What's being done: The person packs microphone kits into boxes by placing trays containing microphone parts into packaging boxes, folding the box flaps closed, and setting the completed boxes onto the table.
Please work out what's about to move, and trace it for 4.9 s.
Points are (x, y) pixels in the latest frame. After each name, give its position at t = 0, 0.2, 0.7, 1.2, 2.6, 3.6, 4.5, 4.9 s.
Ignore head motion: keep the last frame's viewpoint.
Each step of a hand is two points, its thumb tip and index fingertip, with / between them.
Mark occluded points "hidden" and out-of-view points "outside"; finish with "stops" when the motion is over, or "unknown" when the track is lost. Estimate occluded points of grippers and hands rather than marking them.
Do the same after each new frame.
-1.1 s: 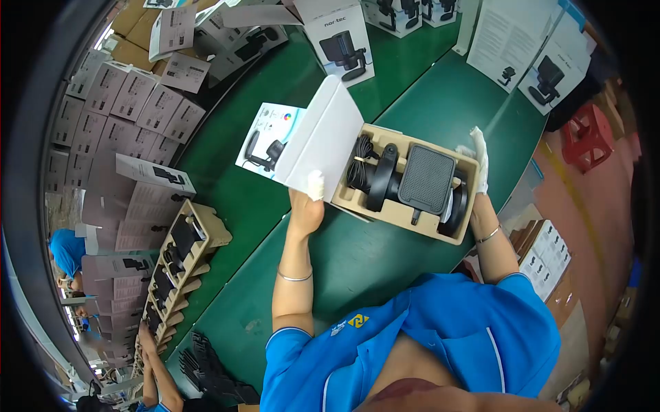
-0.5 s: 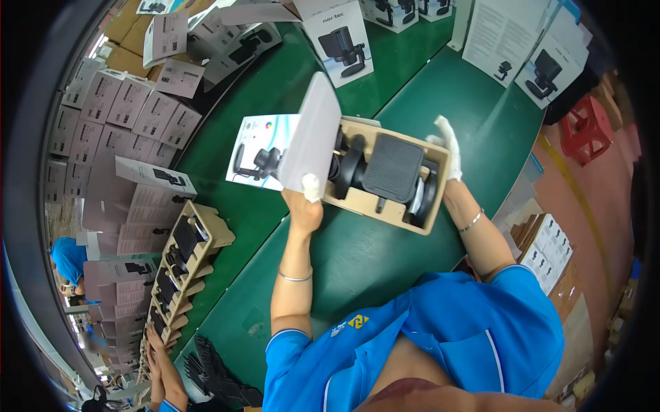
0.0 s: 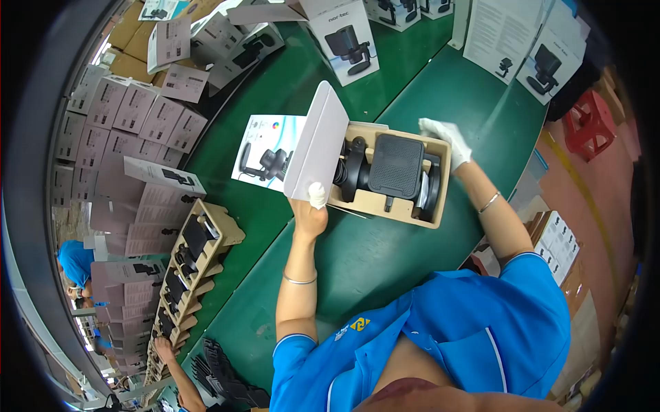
white microphone packaging box: (280, 152) (280, 155) (284, 156) (293, 159) (290, 70) stops
beige tray with microphone parts: (387, 173) (383, 174) (376, 176) (351, 184) hidden hidden hidden hidden
left hand: (320, 185)/(316, 161) (322, 184)/(316, 162) (324, 181)/(315, 162) (332, 189)/(326, 172) (325, 177)/(297, 154) (335, 224)/(337, 212) outside (328, 392)/outside
right hand: (431, 119)/(424, 125) (409, 143)/(404, 134) (388, 177)/(384, 161) (358, 157)/(349, 165) (316, 104)/(307, 82) unknown

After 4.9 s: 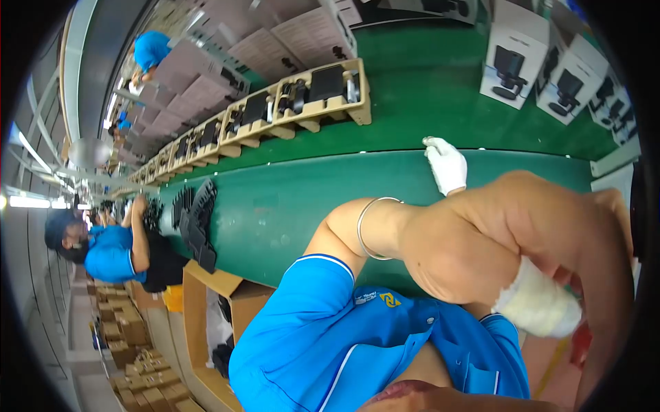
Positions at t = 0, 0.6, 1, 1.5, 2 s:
left hand: (559, 300)/(559, 332) (460, 395)/outside outside (299, 395)/outside (346, 402)/(354, 408)
right hand: (431, 149)/(425, 143) (421, 150)/(416, 144) (416, 152)/(412, 146) (411, 154)/(408, 149) (400, 154)/(398, 147)

